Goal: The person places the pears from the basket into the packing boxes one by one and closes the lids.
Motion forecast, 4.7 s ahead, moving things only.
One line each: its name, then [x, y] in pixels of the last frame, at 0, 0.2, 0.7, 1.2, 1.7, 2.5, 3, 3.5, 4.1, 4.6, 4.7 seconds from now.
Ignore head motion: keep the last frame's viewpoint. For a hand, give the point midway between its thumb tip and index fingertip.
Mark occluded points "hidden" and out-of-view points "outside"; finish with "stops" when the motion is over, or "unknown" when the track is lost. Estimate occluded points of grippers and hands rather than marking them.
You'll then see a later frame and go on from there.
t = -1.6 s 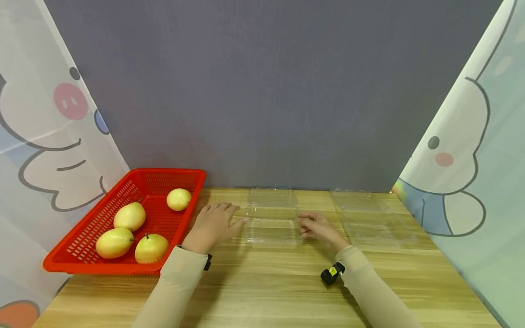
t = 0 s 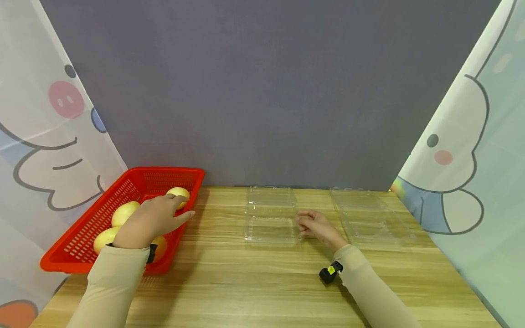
large yellow pear: [154, 249] [154, 249] [154, 249] [154, 249] [149, 248] [154, 245] [158, 240] [161, 235] stops
left hand: [185, 212] [173, 214] [147, 222] [144, 231] [146, 243] [152, 240] unknown

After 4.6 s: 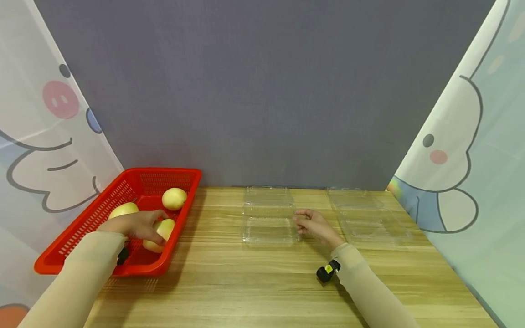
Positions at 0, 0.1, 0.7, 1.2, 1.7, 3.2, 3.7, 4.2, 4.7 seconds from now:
large yellow pear: [159, 236] [158, 235] [155, 226] [152, 220] [154, 214] [188, 208] [204, 206] [215, 206] [227, 206]
left hand: [157, 238] [157, 237] [154, 226] [151, 220] [155, 213] [188, 207] [204, 206] [216, 206] [227, 207]

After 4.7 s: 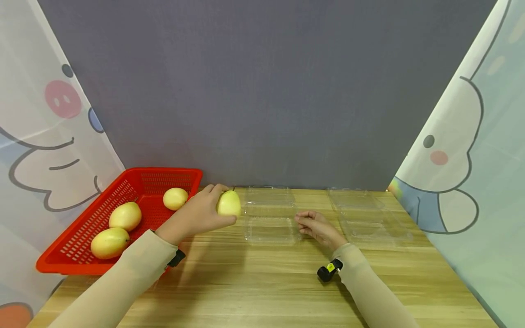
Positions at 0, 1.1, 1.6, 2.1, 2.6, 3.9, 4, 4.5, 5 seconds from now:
large yellow pear: [228, 206] [259, 216] [268, 218] [278, 219] [282, 219] [284, 225] stops
left hand: [228, 207] [260, 217] [271, 216] [281, 216] [285, 214] [286, 225] stops

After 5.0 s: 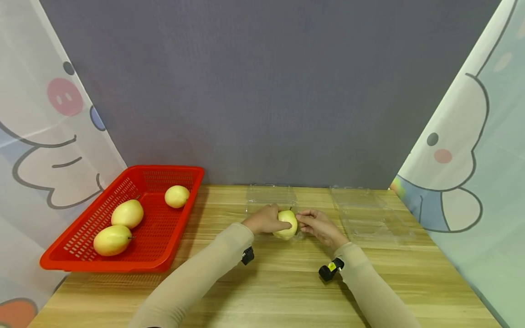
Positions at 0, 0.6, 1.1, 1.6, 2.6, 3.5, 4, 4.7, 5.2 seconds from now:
left hand: [286, 224] [287, 225] [285, 223] [283, 217] [274, 210] [243, 194] [228, 192] [202, 183] [188, 182]

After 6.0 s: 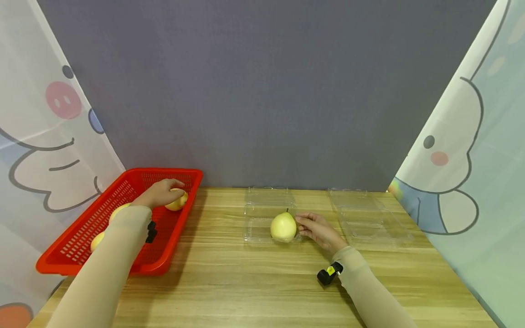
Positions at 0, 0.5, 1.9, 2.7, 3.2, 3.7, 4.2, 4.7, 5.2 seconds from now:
small yellow pear: [176, 200] [176, 200] [174, 203] [172, 206] [172, 206] [169, 208] [167, 203] [168, 198] [171, 192]
left hand: [178, 191] [174, 195] [172, 205] [168, 208] [167, 209] [165, 214] [164, 208] [164, 202] [167, 197]

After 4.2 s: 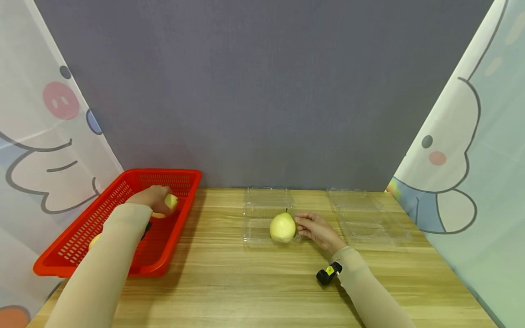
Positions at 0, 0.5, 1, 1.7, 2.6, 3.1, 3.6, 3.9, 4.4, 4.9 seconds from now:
small yellow pear: [167, 204] [167, 198] [170, 193] [173, 190] [184, 188] [192, 191] [200, 195] [205, 196] [217, 200] [233, 204]
left hand: [162, 209] [163, 202] [166, 197] [169, 192] [181, 191] [188, 194] [197, 200] [202, 201] [215, 204] [231, 209]

